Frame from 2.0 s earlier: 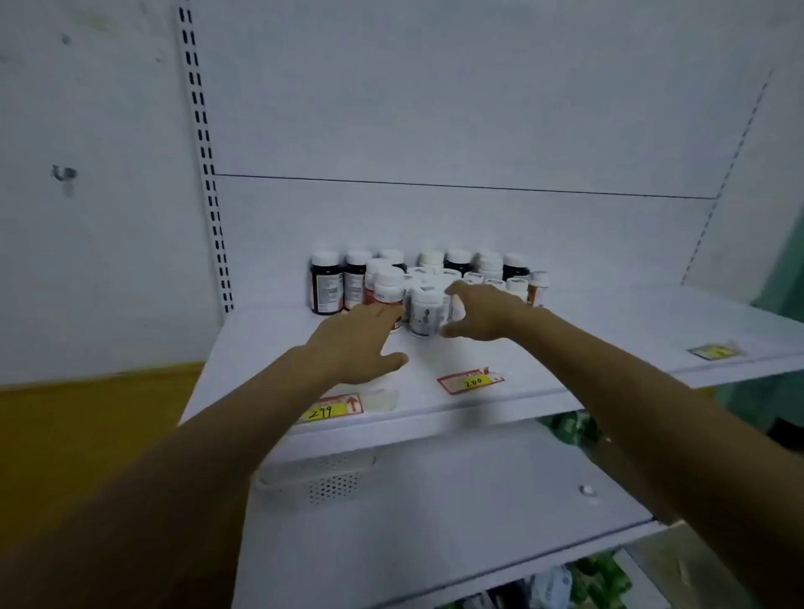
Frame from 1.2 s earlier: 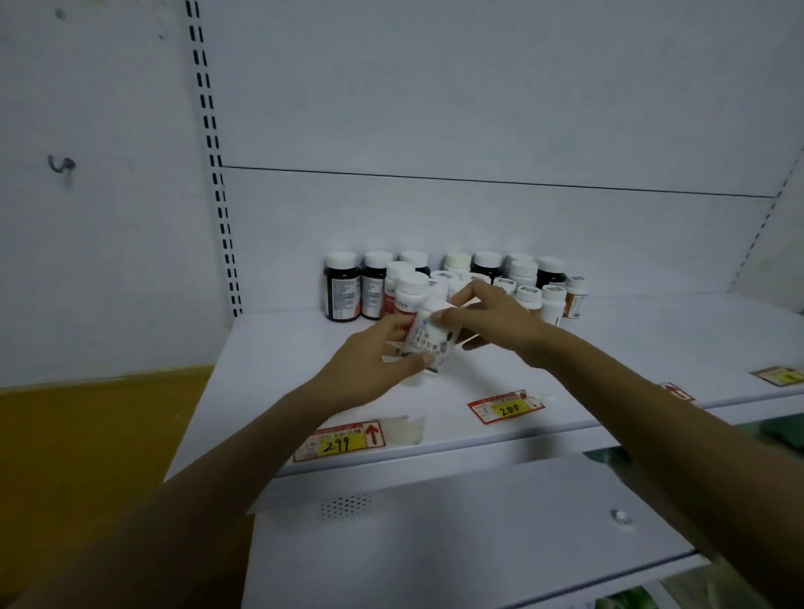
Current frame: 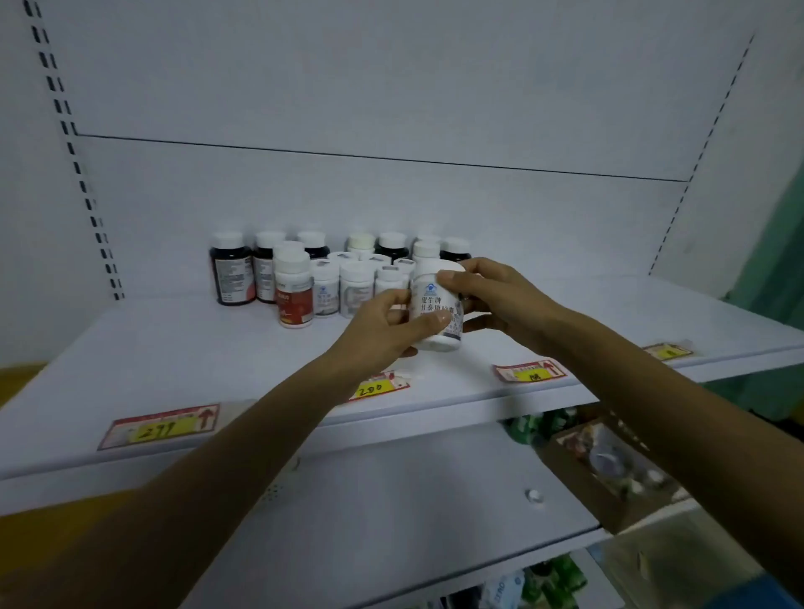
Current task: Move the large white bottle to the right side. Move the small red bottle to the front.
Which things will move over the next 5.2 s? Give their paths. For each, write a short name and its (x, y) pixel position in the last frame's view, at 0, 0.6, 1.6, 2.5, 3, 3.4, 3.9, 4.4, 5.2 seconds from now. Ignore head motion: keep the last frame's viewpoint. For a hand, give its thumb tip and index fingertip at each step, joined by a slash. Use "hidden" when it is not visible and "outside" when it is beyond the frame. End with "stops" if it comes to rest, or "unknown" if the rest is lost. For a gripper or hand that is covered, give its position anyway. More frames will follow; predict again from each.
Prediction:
wide white bottle with blue logo: (436, 305) (511, 326) (505, 330) stops
white bottle with red label: (294, 288) (294, 288) (294, 288) (256, 291) (216, 287) (242, 290) (322, 297) (344, 326) (349, 326)
left hand: (445, 309)/(434, 294) (523, 342)/(492, 309) (401, 308)/(389, 286) (255, 313)/(250, 275) (227, 311)/(205, 283) (238, 310)/(224, 286) (333, 310)/(308, 288) (352, 349)/(332, 316) (370, 364)/(345, 322)
right hand: (439, 275)/(440, 280) (513, 325)/(509, 295) (397, 259)/(394, 247) (248, 257)/(259, 244) (210, 274)/(222, 257) (228, 272)/(244, 263) (320, 286)/(321, 266) (339, 345)/(347, 303) (346, 347)/(351, 319)

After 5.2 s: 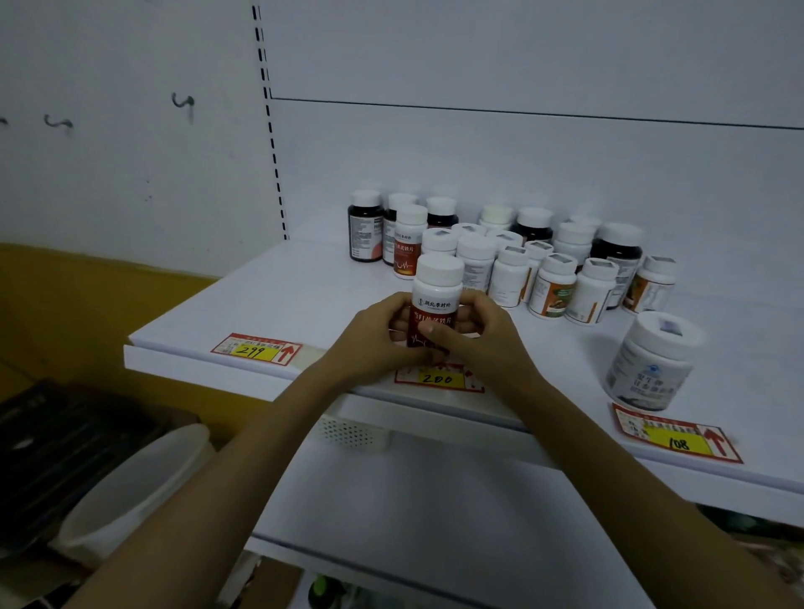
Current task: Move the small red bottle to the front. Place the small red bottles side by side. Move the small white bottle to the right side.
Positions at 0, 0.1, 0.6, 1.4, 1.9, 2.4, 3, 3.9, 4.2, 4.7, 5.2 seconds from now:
white bottle with red label: (410, 241) (410, 241) (410, 241) (406, 240) (398, 214) (510, 111) (529, 273) (486, 314) stops
left hand: (444, 350)/(433, 298) (443, 345)/(432, 295) (427, 330)/(429, 285) (391, 250)/(394, 233) (392, 223)/(387, 197) (509, 151)/(483, 119) (471, 345)/(412, 269) (444, 346)/(411, 313) (451, 345)/(414, 305) (397, 268)/(387, 261) (433, 264)/(424, 243)
right hand: (422, 324)/(440, 296) (422, 324)/(441, 298) (451, 294)/(467, 267) (398, 219)/(414, 198) (393, 179)/(405, 168) (494, 109)/(508, 107) (516, 280)/(543, 255) (465, 352)/(486, 312) (461, 351)/(485, 311) (507, 225)/(527, 209) (445, 209)/(457, 199)

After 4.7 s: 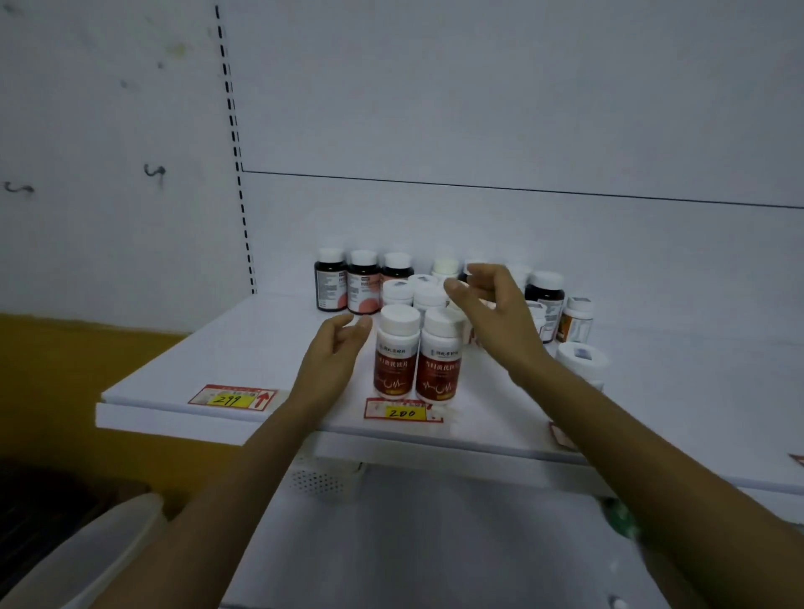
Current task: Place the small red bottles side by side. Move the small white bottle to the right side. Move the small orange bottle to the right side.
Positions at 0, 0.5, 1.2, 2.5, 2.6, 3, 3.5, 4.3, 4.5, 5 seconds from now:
wide white bottle with blue logo: (397, 294) (397, 294) (374, 234) (745, 376) (743, 385) (677, 395) (638, 391) stops
left hand: (363, 317)/(354, 311) (394, 312)/(385, 293) (382, 228)/(383, 233) (738, 358)/(715, 361) (735, 374)/(712, 367) (580, 397)/(542, 359) (597, 416)/(554, 376) (546, 382)/(526, 359) (544, 380)/(525, 360) (524, 347)/(527, 340)
right hand: (451, 280)/(467, 265) (402, 265)/(412, 256) (385, 240)/(396, 230) (767, 396)/(725, 369) (753, 407)/(721, 373) (670, 410)/(680, 381) (617, 417)/(640, 378) (661, 397)/(681, 361) (652, 347)/(657, 321) (532, 305)/(538, 290)

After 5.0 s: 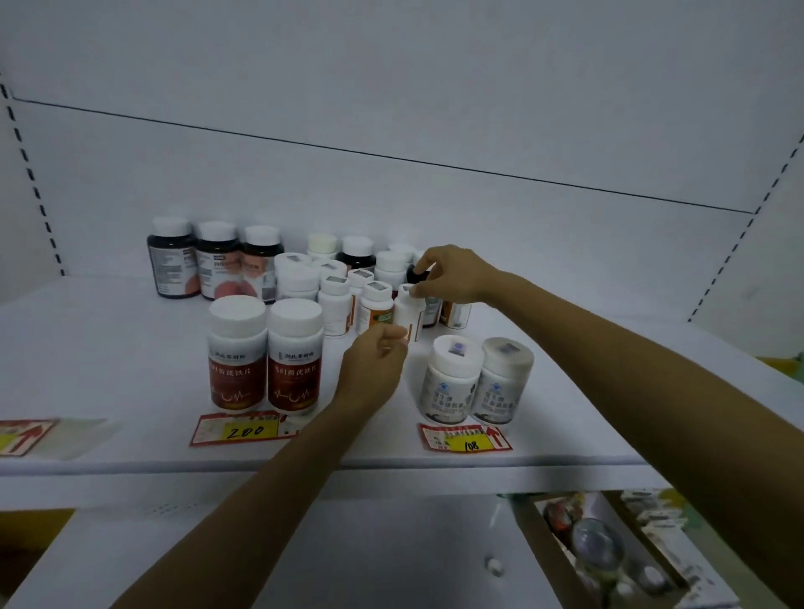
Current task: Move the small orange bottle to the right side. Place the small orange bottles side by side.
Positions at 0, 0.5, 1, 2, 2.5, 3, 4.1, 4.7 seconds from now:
small bottle with orange label: (408, 313) (426, 289) (468, 208) (637, 373) (635, 383) (633, 383) (639, 404) (639, 404)
small bottle with orange label: (456, 311) (456, 311) (456, 311) (456, 311) (456, 311) (456, 311) (460, 305) (633, 234)
left hand: (398, 337)/(403, 328) (412, 271)/(406, 263) (456, 201)/(481, 219) (671, 400)/(631, 379) (666, 414)/(622, 385) (657, 416)/(621, 379) (494, 279)/(481, 260) (645, 259)/(611, 240)
right hand: (407, 290)/(416, 273) (421, 253)/(433, 264) (489, 177)/(464, 199) (658, 388)/(646, 353) (660, 387)/(645, 362) (654, 405)/(640, 366) (452, 290)/(459, 280) (653, 217)/(630, 196)

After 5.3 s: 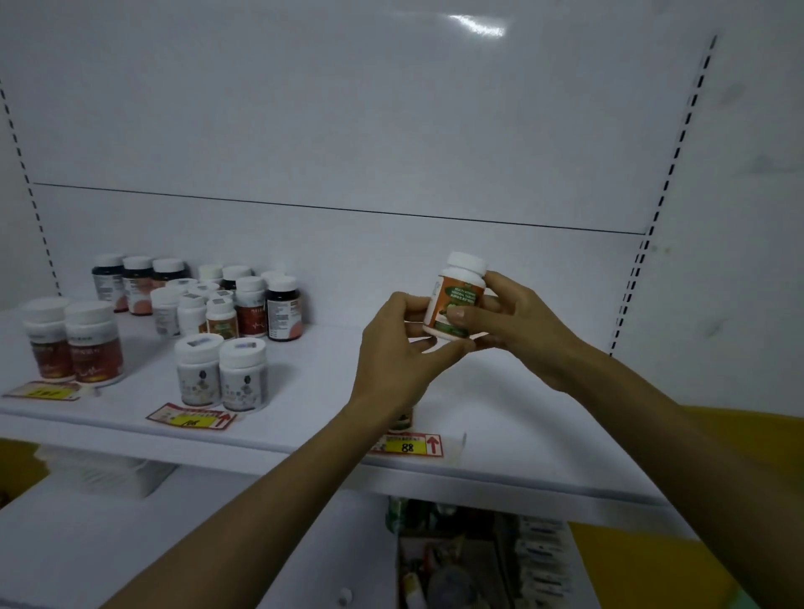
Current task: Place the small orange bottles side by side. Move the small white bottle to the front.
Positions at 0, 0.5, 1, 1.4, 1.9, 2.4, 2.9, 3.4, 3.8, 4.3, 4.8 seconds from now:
small bottle with orange label: (402, 419) (402, 419) (397, 393) (398, 393) (394, 404) stops
small bottle with orange label: (455, 296) (447, 307) (445, 395) (438, 397) (436, 401) (436, 401) hidden hidden hidden hidden hidden
wide white bottle with blue logo: (167, 311) (167, 311) (167, 311) (167, 311) (167, 311) (167, 311) (167, 311) (167, 311) (168, 301) (164, 304) (91, 261)
left hand: (469, 334)/(438, 301) (462, 349)/(427, 306) (407, 431)/(379, 386) (407, 419)/(384, 395) (391, 394)/(366, 336) (42, 382)/(32, 296) outside (26, 293)/(26, 251) (74, 293)/(90, 273) (82, 302)/(106, 286) (66, 265)/(81, 252)
right hand: (450, 312)/(452, 276) (445, 325)/(455, 287) (435, 419)/(447, 374) (430, 425)/(440, 380) (430, 371)/(464, 308) (36, 356)/(81, 272) outside (75, 256)/(100, 239) (139, 305)/(161, 282) (144, 301)/(170, 278) (72, 222)/(125, 253)

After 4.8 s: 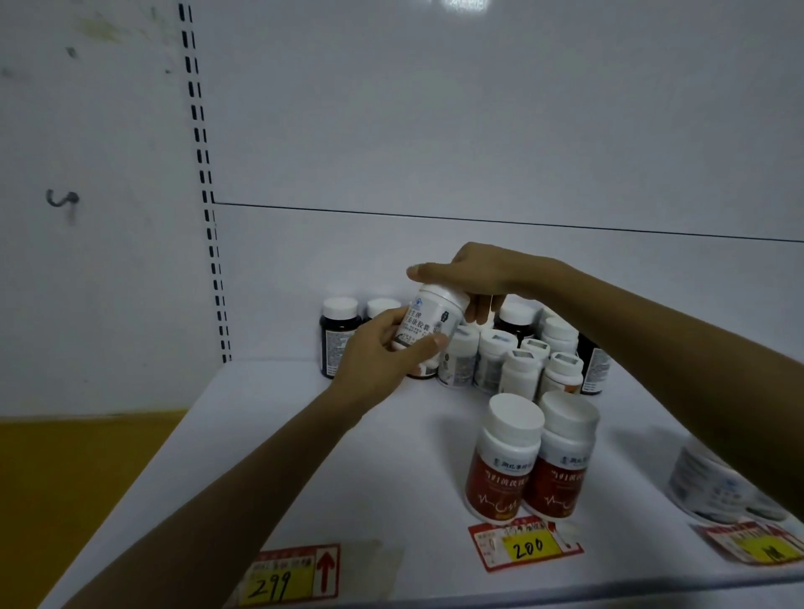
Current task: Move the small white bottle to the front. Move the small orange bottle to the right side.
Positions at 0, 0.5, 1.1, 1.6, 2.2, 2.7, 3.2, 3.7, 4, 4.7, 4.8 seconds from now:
wide white bottle with blue logo: (430, 325) (412, 305) (506, 255) (691, 290) (652, 416) (667, 415) (668, 413) (668, 413) (668, 413) hidden hidden
small bottle with orange label: (562, 375) (562, 375) (562, 375) (562, 375) (562, 375) (562, 375) (562, 375) (566, 391) (634, 367) outside outside
left hand: (439, 339)/(429, 314) (429, 321)/(398, 281) (516, 280)/(488, 231) (741, 309)/(685, 270) (636, 394)/(610, 387) (647, 414)/(660, 417) (638, 406)/(626, 400) (632, 411)/(613, 389) (665, 400)/(616, 352) outside outside
right hand: (408, 270)/(448, 306) (399, 284)/(417, 277) (507, 243)/(514, 222) (688, 280)/(677, 255) (661, 407)/(628, 381) (673, 398)/(654, 391) (642, 363)/(624, 352) (558, 364)/(559, 347) (633, 328)/(636, 321) outside outside

